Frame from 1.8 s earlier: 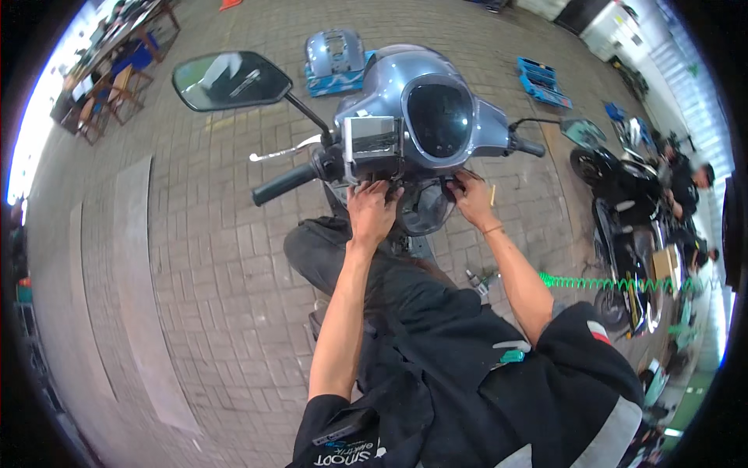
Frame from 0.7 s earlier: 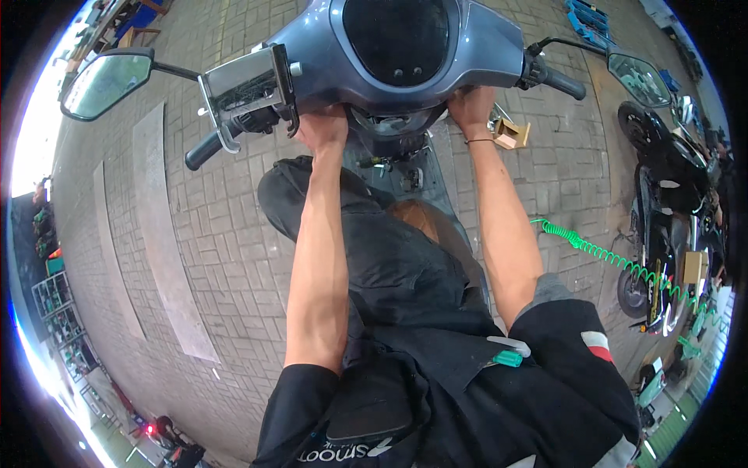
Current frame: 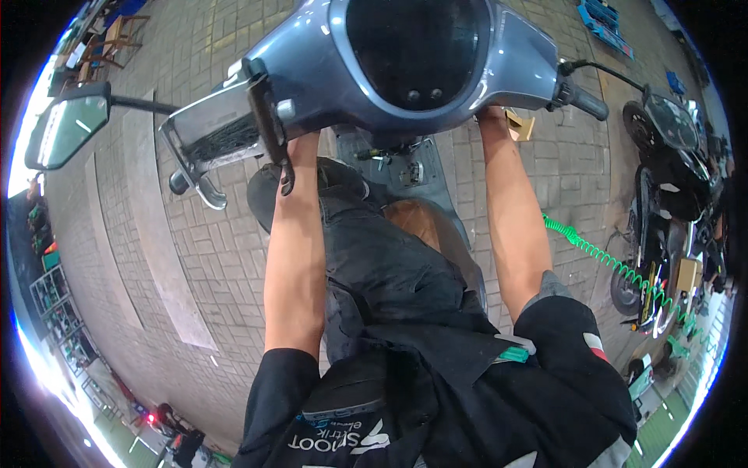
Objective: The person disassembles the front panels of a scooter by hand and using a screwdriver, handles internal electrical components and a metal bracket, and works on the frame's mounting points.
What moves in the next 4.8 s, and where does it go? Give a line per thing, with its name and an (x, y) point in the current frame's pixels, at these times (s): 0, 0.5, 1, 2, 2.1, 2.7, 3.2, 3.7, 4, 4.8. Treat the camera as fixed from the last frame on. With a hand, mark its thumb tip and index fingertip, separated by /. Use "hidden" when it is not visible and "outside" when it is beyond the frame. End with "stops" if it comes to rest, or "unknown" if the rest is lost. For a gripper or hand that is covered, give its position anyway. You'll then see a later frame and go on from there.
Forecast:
dark blue inner leg shield panel: (392, 138) (352, 115) (352, 115) (371, 122) (366, 110) (366, 112) (367, 100) (398, 97) (430, 122) (425, 135)
left hand: (320, 97)/(307, 85) (211, 266)/(214, 267) (222, 268)/(226, 279) (328, 99)/(328, 85) (327, 94)/(327, 80) (326, 96)/(330, 82) (324, 94)/(328, 78) (325, 91)/(331, 70) (322, 105)/(316, 88) (347, 129)/(347, 124)
right hand: (458, 62)/(467, 48) (431, 198)/(434, 185) (363, 204)/(359, 190) (427, 164)/(440, 161) (425, 157)/(437, 154) (442, 185)/(456, 185) (426, 172)/(441, 175) (355, 123)/(386, 139) (362, 129)/(391, 145) (360, 131)/(390, 145)

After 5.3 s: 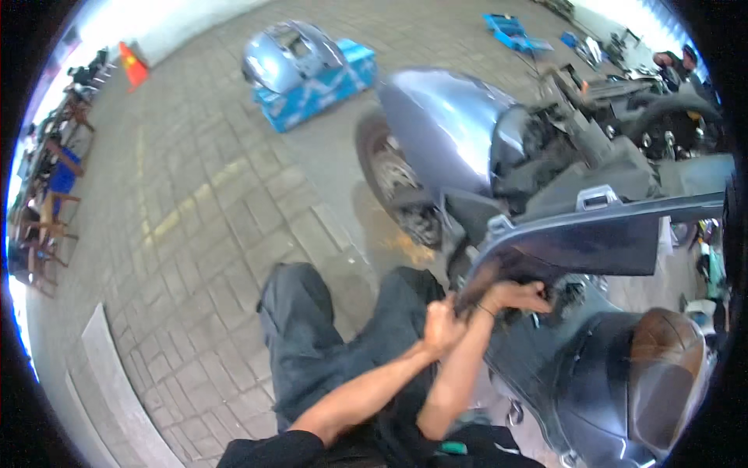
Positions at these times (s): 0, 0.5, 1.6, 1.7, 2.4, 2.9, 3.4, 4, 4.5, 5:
dark blue inner leg shield panel: (573, 243) (571, 221) (640, 288) (633, 302) (626, 385) (661, 125) stops
grey cable with yellow connectors: hidden hidden (546, 94) (546, 94) (546, 94) (544, 125) (523, 103) outside hidden hidden
dark wire lead with rubber connector boot: hidden hidden hidden hidden hidden (559, 53) (555, 106) (559, 105) (572, 111) (571, 115)
left hand: (466, 305)/(460, 292) (464, 300)/(455, 294) (450, 323)/(440, 310) (444, 328)/(435, 313) (475, 54)/(480, 51) (559, 52)/(567, 55) (545, 109)/(572, 118) (548, 112)/(578, 117) (558, 110)/(590, 125) (565, 114)/(564, 124)
right hand: (543, 282)/(548, 288) (623, 245)/(614, 231) (552, 274)/(546, 267) (550, 280)/(545, 273) (566, 423)/(579, 419) (522, 117)/(549, 125) (505, 104)/(529, 102) (496, 9)/(547, 23) unknown

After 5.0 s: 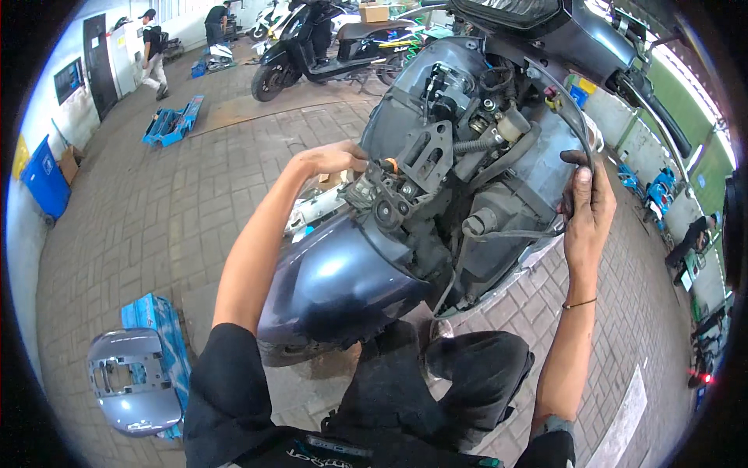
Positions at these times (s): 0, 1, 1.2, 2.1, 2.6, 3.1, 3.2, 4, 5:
grey cable with yellow connectors: (581, 140) (545, 133) (536, 143) (519, 156) (524, 155) (523, 154) (522, 154) (522, 154) (523, 162)
dark wire lead with rubber connector boot: (366, 161) (331, 167) (305, 162) (399, 69) (404, 65) (402, 65) (404, 66) (415, 77) (415, 92)
left hand: (366, 168)/(365, 171) (315, 194)/(335, 172) (299, 179)/(306, 165) (399, 73)/(404, 57) (397, 65)/(400, 51) (403, 65)/(405, 58) (409, 68)/(407, 60) (419, 83)/(415, 71) (413, 105)/(415, 75)
right hand: (582, 163)/(566, 153) (562, 142)/(556, 131) (552, 156)/(547, 146) (536, 163)/(535, 156) (538, 161)/(538, 155) (536, 162)/(537, 156) (536, 161)/(537, 155) (537, 162)/(538, 157) (538, 170)/(539, 164)

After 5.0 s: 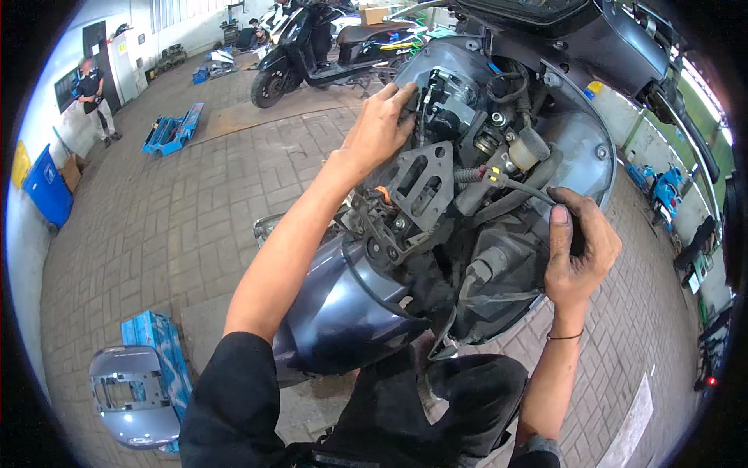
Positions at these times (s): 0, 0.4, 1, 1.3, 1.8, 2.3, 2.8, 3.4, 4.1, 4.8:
finned metal voltage regulator: (349, 219) (349, 219) (349, 219) (349, 219) (339, 224) (322, 192) (320, 180) (437, 217) (344, 249) (344, 249)
left hand: (410, 118)/(411, 83) (405, 122)/(413, 91) (372, 188)/(381, 165) (379, 174)/(384, 175) (355, 191)/(367, 196) (330, 160)/(351, 171) (336, 145)/(351, 169) (428, 229)/(469, 165) (393, 215)/(394, 208) (394, 211)/(398, 187)

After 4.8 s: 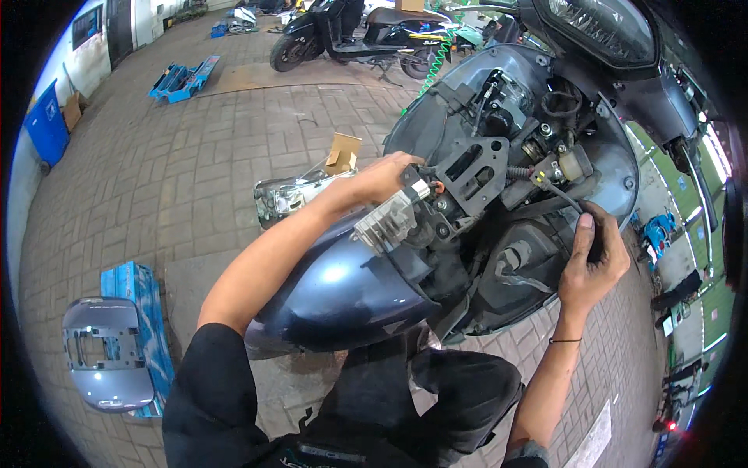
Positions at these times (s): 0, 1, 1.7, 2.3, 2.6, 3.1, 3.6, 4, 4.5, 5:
grey cable with yellow connectors: (570, 201) (583, 202) (596, 175) (558, 118) (524, 117) (505, 121) stops
dark wire lead with rubber connector boot: hidden (395, 117) (381, 179) (454, 109) (459, 116) (466, 119) (464, 119) (470, 118) (472, 122) (477, 119)
left hand: (425, 195)/(431, 172) (386, 137)/(391, 123) (377, 192)/(382, 183) (461, 125)/(462, 101) (463, 131)/(464, 108) (471, 137)/(474, 117) (462, 133)/(464, 109) (466, 132)/(471, 114) stops
right hand: (589, 215)/(588, 208) (593, 218)/(591, 207) (589, 205)/(584, 176) (562, 144)/(554, 119) (536, 118)/(537, 116) (520, 111)/(520, 109) (507, 121)/(517, 110) (508, 124)/(511, 114) (504, 122)/(509, 110) (505, 120)/(507, 109)

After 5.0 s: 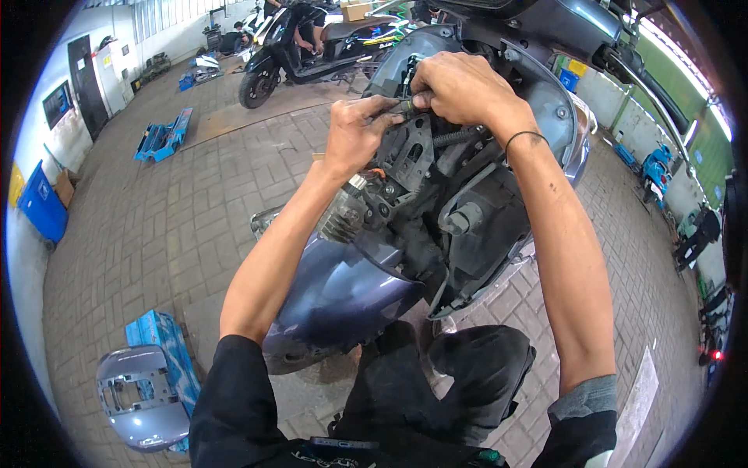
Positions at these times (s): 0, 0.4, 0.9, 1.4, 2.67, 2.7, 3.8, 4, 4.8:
grey cable with yellow connectors: (417, 102) (456, 189) (456, 193) (465, 191) (431, 198) (430, 198) (412, 233) stops
dark wire lead with rubber connector boot: (400, 108) (398, 109) (392, 90) (394, 86) (390, 120) (386, 120) hidden hidden hidden
finned metal voltage regulator: (342, 215) (342, 215) (342, 215) (342, 215) (342, 215) (342, 215) (372, 109) (392, 136) (393, 145)
left hand: (395, 119)/(396, 104) (393, 118)/(394, 105) (412, 99)/(400, 83) (410, 95)/(401, 90) (375, 151)/(368, 150) (375, 152)/(368, 151) (398, 127)/(370, 71) (414, 133)/(380, 71) (403, 164)/(386, 114)
right hand: (422, 99)/(423, 89) (420, 98)/(424, 87) (418, 100)/(422, 91) (423, 91)/(414, 78) (442, 146)/(442, 139) (441, 152)/(440, 139) (393, 165)/(388, 85) (407, 152)/(411, 103) (536, 158)/(542, 140)

